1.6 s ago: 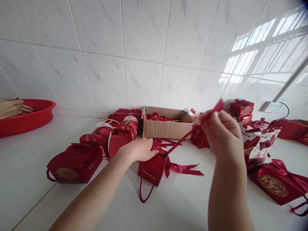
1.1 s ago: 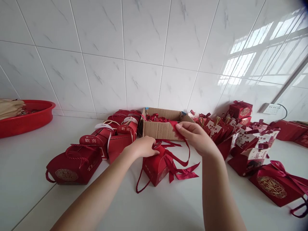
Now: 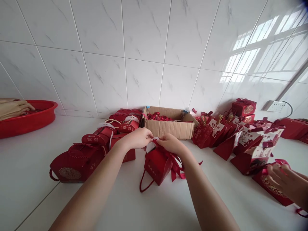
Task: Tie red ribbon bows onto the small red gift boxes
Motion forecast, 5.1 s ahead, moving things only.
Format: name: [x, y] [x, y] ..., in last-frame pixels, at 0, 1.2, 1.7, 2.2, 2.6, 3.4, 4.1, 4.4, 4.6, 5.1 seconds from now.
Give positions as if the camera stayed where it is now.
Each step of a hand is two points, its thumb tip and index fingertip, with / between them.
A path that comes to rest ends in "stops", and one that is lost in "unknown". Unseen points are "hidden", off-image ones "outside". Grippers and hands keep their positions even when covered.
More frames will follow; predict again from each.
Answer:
red satin ribbon: [171, 157] [149, 138] [145, 141] [162, 149] [156, 146] [155, 150] [159, 151] [160, 151] [162, 151] [165, 153]
left hand: [154, 141]/[154, 141] [125, 112]/[126, 113] [110, 109]/[110, 104] [155, 135]/[145, 146] [151, 138]/[149, 142] [151, 147]/[144, 149] [150, 150]/[147, 148] [152, 150]/[150, 148] [150, 148]/[147, 149] [149, 136]/[146, 143]
right hand: [155, 142]/[164, 147] [195, 154]/[191, 152] [178, 179]/[181, 177] [182, 161]/[181, 162] [177, 160]/[177, 163] [168, 160]/[168, 156] [179, 157]/[183, 154] [184, 152]/[185, 155] [185, 152]/[186, 155] [188, 145]/[193, 142]

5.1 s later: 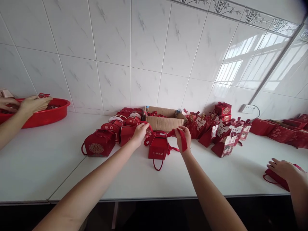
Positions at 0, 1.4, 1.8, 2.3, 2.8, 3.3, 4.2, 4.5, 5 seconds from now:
left hand: [151, 123]/[149, 128] [161, 103]/[160, 104] [159, 104]/[156, 105] [159, 105]/[159, 100] [159, 104]/[157, 104] [159, 100]/[157, 103] stops
right hand: [176, 128]/[179, 128] [177, 109]/[175, 114] [176, 108]/[173, 112] [176, 109]/[174, 112] [178, 107]/[175, 109] [178, 106]/[176, 110] stops

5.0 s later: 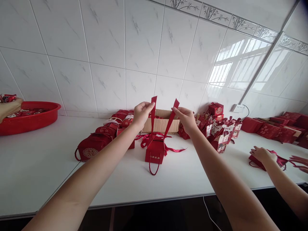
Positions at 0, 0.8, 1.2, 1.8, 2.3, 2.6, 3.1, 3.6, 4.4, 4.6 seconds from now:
red satin ribbon: [157, 133] [160, 119] [159, 123] [155, 130] [157, 134] [155, 139] [155, 143] [158, 144] stops
left hand: [156, 103]/[154, 107] [164, 117]/[157, 113] [161, 123]/[161, 120] [155, 120]/[158, 121] [137, 127]/[139, 124] [132, 142]/[130, 147] [133, 151]/[132, 151] [151, 139]/[150, 139] [152, 142]/[153, 141] [151, 142]/[152, 141]
right hand: [174, 108]/[173, 114] [162, 116]/[161, 122] [162, 117]/[159, 122] [160, 129]/[156, 129] [182, 134]/[179, 139] [185, 149]/[189, 157] [187, 152]/[189, 160] [168, 139]/[168, 146] [169, 141]/[170, 150] [169, 142]/[174, 150]

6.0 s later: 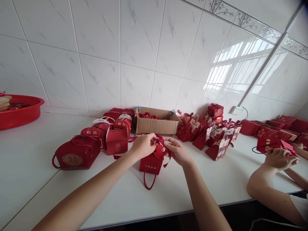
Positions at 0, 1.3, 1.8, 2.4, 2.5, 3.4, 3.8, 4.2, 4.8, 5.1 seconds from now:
red satin ribbon: [160, 144] [153, 147] [152, 144] [151, 146] [153, 145] [151, 145] [151, 145] [160, 147] [161, 146] [159, 138]
left hand: [158, 143]/[158, 141] [151, 148]/[143, 150] [151, 145]/[144, 146] [148, 147]/[147, 144] [151, 146]/[150, 142] [149, 145]/[145, 134] [152, 143]/[151, 132] [161, 138]/[163, 129] [159, 147]/[165, 139] [171, 134]/[166, 134]
right hand: [165, 142]/[161, 141] [155, 146]/[154, 149] [154, 145]/[152, 145] [156, 145]/[153, 144] [155, 145]/[153, 145] [155, 146]/[153, 145] [155, 147]/[152, 144] [157, 146]/[155, 151] [155, 144]/[154, 150] [156, 142]/[155, 150]

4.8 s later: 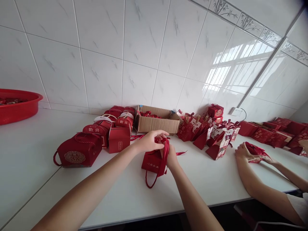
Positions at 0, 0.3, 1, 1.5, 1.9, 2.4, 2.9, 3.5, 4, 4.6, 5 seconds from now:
red satin ribbon: [164, 144] [162, 136] [158, 141] [158, 142] [157, 144] [159, 143] [160, 145] [160, 149] [161, 147] [159, 150] [159, 150]
left hand: [163, 145]/[169, 138] [174, 132]/[169, 133] [159, 143]/[158, 144] [158, 143]/[157, 144] [158, 145]/[157, 144] [156, 144]/[157, 144] [159, 148]/[158, 146] [157, 149]/[158, 148] [155, 148]/[161, 148] [152, 149]/[156, 152] [154, 149]/[154, 149]
right hand: [158, 142]/[157, 148] [159, 140]/[158, 148] [159, 141]/[159, 147] [159, 142]/[161, 143] [158, 147]/[156, 143] [159, 145]/[157, 147] [160, 144]/[157, 147] [170, 153]/[166, 153] [162, 145]/[163, 142] [167, 155]/[155, 156] [166, 155]/[155, 156]

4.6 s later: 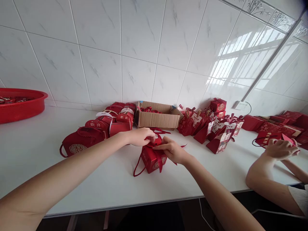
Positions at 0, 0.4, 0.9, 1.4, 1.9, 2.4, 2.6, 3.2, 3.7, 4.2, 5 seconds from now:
left hand: [150, 142]/[153, 145] [152, 143]/[153, 142] [154, 144]/[153, 144] [153, 140]/[156, 140] [153, 141]/[157, 139] [150, 140]/[155, 138] [151, 139]/[156, 136] [151, 144]/[153, 142] [156, 141]/[152, 143] [157, 145]/[152, 142] [159, 143]/[153, 141]
right hand: [165, 148]/[153, 149] [164, 148]/[153, 149] [164, 147]/[153, 149] [163, 146]/[153, 147] [164, 147]/[153, 148] [163, 147]/[153, 148] [163, 148]/[152, 149] [163, 146]/[153, 148] [163, 146]/[153, 149] [163, 145]/[160, 141] [161, 141]/[160, 143]

